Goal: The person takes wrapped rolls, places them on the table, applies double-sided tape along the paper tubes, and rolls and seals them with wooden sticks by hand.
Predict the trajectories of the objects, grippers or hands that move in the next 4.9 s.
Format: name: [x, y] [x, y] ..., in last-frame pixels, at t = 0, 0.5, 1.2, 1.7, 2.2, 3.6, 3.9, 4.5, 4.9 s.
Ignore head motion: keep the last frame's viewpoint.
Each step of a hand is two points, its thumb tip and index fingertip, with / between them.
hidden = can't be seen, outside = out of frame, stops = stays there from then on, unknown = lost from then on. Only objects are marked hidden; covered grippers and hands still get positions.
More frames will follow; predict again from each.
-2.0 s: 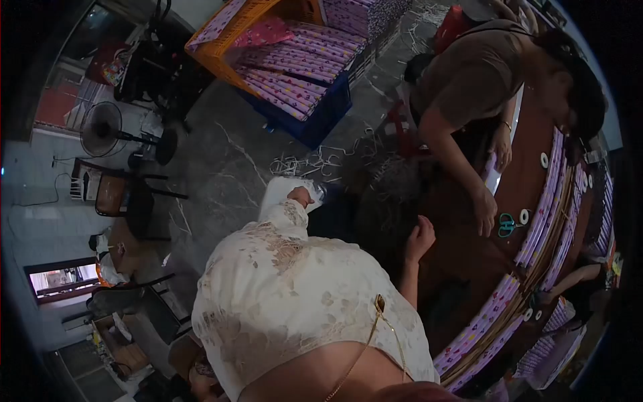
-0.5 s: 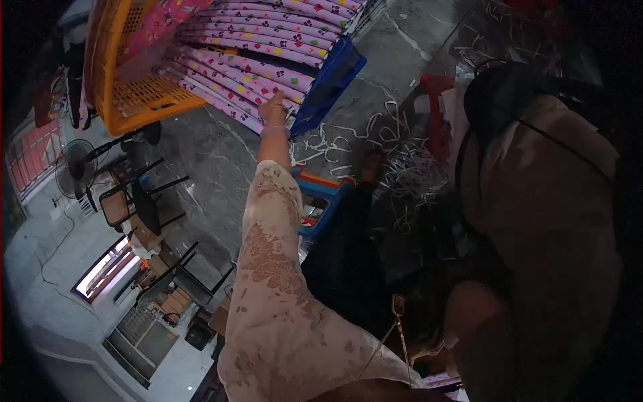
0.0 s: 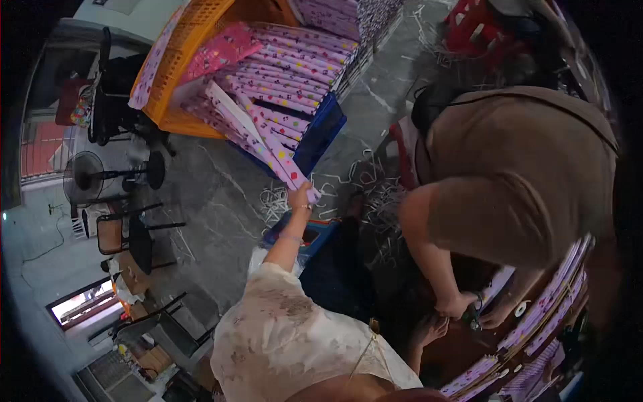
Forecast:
purple patterned wrapping paper roll: [259, 144] [245, 201] outside outside [417, 390] stops
purple patterned wrapping paper roll: [273, 144] [277, 149] [539, 384] [454, 385] [414, 371] [418, 373] [417, 375] [422, 375] [422, 375]
left hand: [308, 185]/[300, 180] [320, 304]/[307, 284] outside outside [436, 384]/[441, 389] [443, 384]/[448, 378] [445, 383]/[447, 386] [445, 367]/[449, 373] [444, 366]/[447, 371]
right hand: [430, 314]/[440, 310] [418, 331]/[431, 320] outside outside outside outside outside outside outside

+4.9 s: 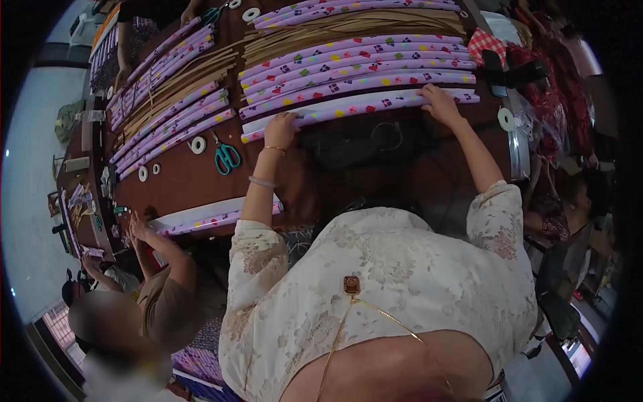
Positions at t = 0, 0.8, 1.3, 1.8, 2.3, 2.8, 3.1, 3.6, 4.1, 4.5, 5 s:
purple patterned wrapping paper roll: [357, 106] [378, 109] [382, 110] [338, 123] stops
white double-sided tape roll: [505, 119] [505, 119] [503, 118] [494, 97] [326, 153] [317, 154] [328, 131] [351, 121] [346, 115] [350, 121] [351, 122]
left hand: [297, 127]/[296, 114] [296, 130]/[303, 120] [296, 132]/[300, 120] [306, 152]/[299, 151] [302, 147]/[310, 142] [304, 155]/[305, 155] [301, 165]/[297, 165] [259, 144]/[255, 146] stops
right hand: [424, 108]/[420, 94] [440, 113]/[435, 97] [493, 121]/[503, 118] [496, 104]/[495, 99] [348, 133]/[331, 138] [339, 140]/[339, 147] [335, 138]/[346, 128] [360, 99]/[348, 113] [343, 123]/[353, 124] [347, 130]/[355, 128] [348, 130]/[362, 131]

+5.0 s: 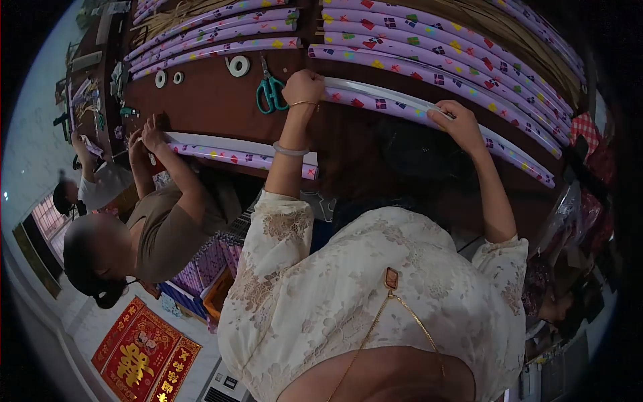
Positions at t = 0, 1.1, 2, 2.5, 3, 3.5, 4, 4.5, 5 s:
white double-sided tape roll: [444, 114] [495, 128] [511, 149] [509, 147] [509, 145] [507, 140] [501, 134] [498, 127] [492, 124]
left hand: [318, 76]/[314, 78] [318, 77]/[311, 79] [316, 77]/[311, 79] [319, 79]/[313, 78] [321, 78]/[315, 79] [321, 79]/[317, 79] [322, 75]/[315, 75] [313, 65]/[307, 63] [453, 99]/[447, 90]
right hand: [432, 114]/[443, 121] [489, 124]/[488, 129] [503, 142]/[513, 151] [502, 141]/[515, 147] [501, 139]/[515, 145] [501, 138]/[514, 141] [496, 131]/[509, 135] [494, 125]/[505, 126] [494, 121]/[502, 121]

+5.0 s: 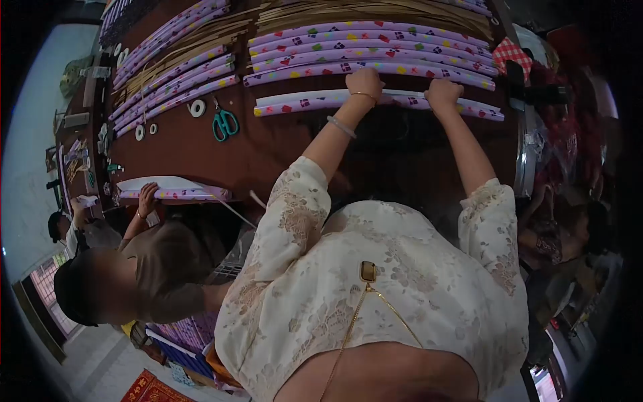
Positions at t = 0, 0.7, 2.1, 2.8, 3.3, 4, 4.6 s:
left hand: [382, 86]/[374, 81] [387, 91]/[378, 82] [349, 90]/[340, 86] [263, 98]/[256, 94] [265, 99]/[256, 95] [375, 85]/[376, 82] [410, 100]/[412, 101]

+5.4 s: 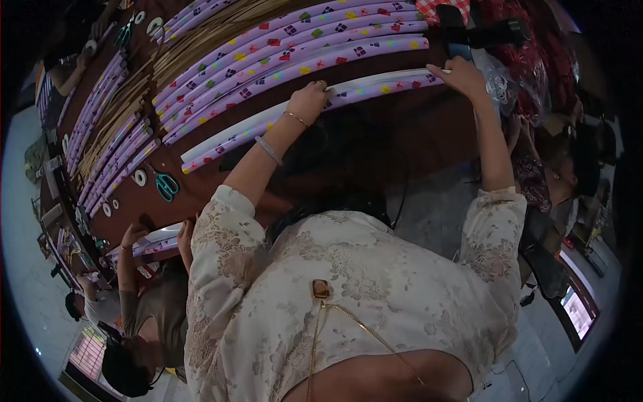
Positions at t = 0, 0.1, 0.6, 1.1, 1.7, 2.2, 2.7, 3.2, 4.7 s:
white double-sided tape roll: [447, 71] [460, 74] [464, 74] [462, 73] [462, 71] [461, 69] [460, 70] [460, 71] [474, 71]
left hand: [322, 96]/[330, 91] [321, 97]/[332, 91] [325, 99]/[333, 92] [326, 99]/[334, 91] [326, 98]/[337, 92] [324, 99]/[338, 91] [353, 88]/[363, 85] [410, 74]/[416, 73] [443, 68]/[440, 65]
right hand: [431, 69]/[451, 73] [447, 71]/[464, 76] [454, 72]/[469, 74] [451, 70]/[470, 71] [451, 68]/[472, 70] [451, 67]/[471, 67] [451, 68]/[469, 68] [453, 70]/[469, 70] [458, 76]/[458, 71]

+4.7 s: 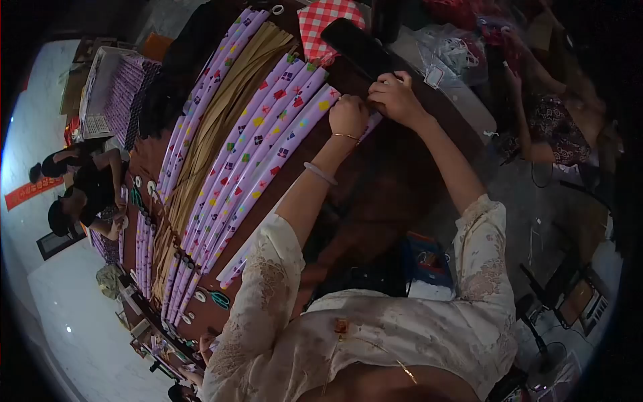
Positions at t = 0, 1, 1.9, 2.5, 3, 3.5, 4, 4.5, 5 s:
white double-sided tape roll: [394, 80] [393, 89] [393, 85] [384, 68] [391, 99] stops
left hand: [362, 106]/[358, 105] [363, 109]/[361, 108] [329, 167]/[331, 150] [238, 263]/[232, 254] [245, 257]/[240, 253] [248, 255]/[244, 249] [248, 257]/[245, 246] [250, 245]/[249, 238] [207, 284]/[208, 285]
right hand: [379, 103]/[374, 100] [375, 104]/[373, 98] [375, 101]/[371, 94] [370, 82]/[360, 68] [331, 177]/[322, 161] [344, 168]/[335, 150] [342, 157]/[338, 145] [338, 154]/[317, 147] [218, 276]/[220, 269]

